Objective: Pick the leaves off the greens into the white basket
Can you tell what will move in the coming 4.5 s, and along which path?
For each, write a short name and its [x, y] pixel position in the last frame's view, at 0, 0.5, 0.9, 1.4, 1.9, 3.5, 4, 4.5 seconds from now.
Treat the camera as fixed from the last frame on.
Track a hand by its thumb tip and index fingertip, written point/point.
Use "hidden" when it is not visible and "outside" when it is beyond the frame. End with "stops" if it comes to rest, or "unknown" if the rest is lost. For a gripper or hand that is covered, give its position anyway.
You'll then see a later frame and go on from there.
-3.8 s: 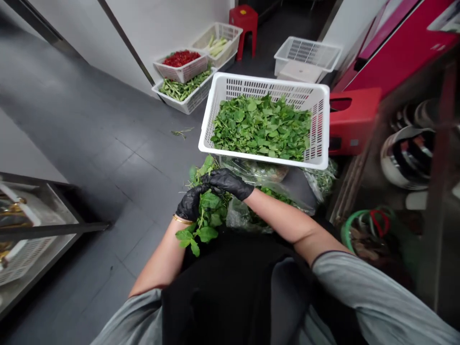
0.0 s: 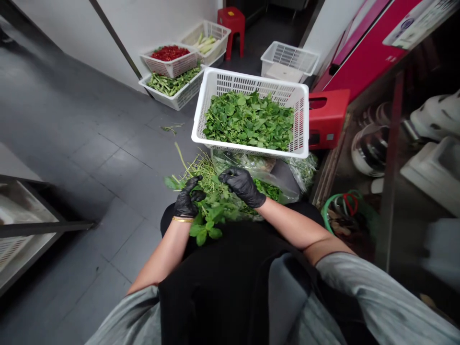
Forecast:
bunch of leafy greens: [207, 206] [200, 202] [187, 200] [185, 211] [200, 210] hidden [201, 198] [203, 198]
left hand: [203, 181]/[201, 181] [208, 183]/[207, 183] [196, 173]/[196, 169] [158, 169]/[174, 170] [197, 177]/[202, 178] unknown
right hand: [215, 178]/[220, 182] [226, 144]/[229, 139] [245, 113]/[251, 110] [204, 203]/[206, 206] [206, 193]/[207, 192] [223, 195]/[225, 193] [218, 218]/[223, 222] [213, 206]/[223, 213]

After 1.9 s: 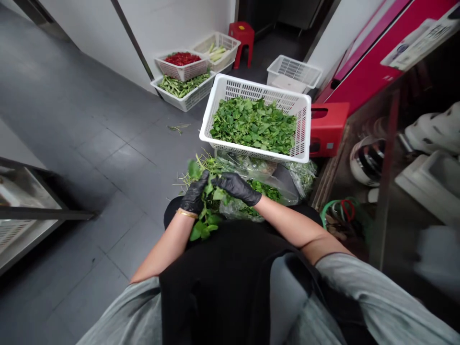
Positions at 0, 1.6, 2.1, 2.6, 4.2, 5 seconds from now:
bunch of leafy greens: [206, 201] hidden [207, 190] [209, 190] [188, 181] [216, 200]
right hand: [213, 184]/[213, 185] [229, 188]/[230, 187] [222, 209]/[226, 214] [218, 198]/[227, 206] [263, 110]/[264, 108] [230, 151]/[229, 160]

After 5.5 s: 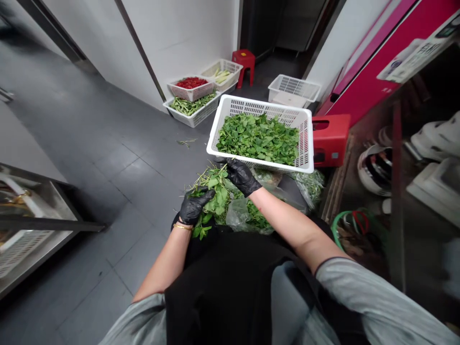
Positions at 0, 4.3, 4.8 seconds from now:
bunch of leafy greens: [211, 198] [227, 197] [208, 200]
left hand: [215, 192]/[210, 188] [220, 174]/[221, 176] [212, 175]/[213, 176]
right hand: [225, 160]/[220, 161] [226, 178]/[233, 183] [285, 121]/[285, 125]

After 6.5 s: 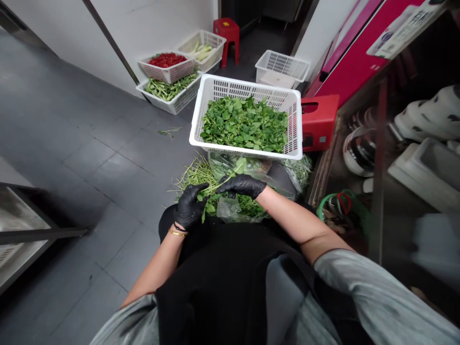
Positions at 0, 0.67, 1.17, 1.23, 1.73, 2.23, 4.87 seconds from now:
bunch of leafy greens: [210, 193] [204, 192] [207, 196] [204, 196] [208, 206] [212, 209] hidden
left hand: [208, 198]/[210, 190] [203, 193]/[199, 189] [211, 197]/[204, 193] [210, 197]/[204, 194] [211, 196]/[212, 197] [209, 191]/[212, 187] [233, 195]/[231, 196]
right hand: [214, 192]/[219, 190] [230, 177]/[226, 167] [248, 162]/[247, 170] [262, 152]/[257, 162] [207, 192]/[212, 194] [204, 203]/[213, 205] [264, 204]/[259, 204]

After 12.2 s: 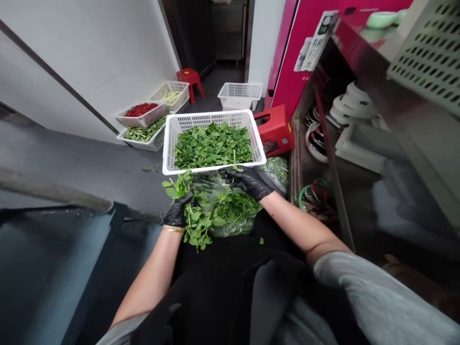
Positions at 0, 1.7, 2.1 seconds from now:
left hand: [194, 192]/[193, 193] [204, 198]/[199, 199] [204, 202]/[198, 198]
right hand: [226, 171]/[225, 171] [210, 175]/[212, 175] [211, 176]/[210, 168]

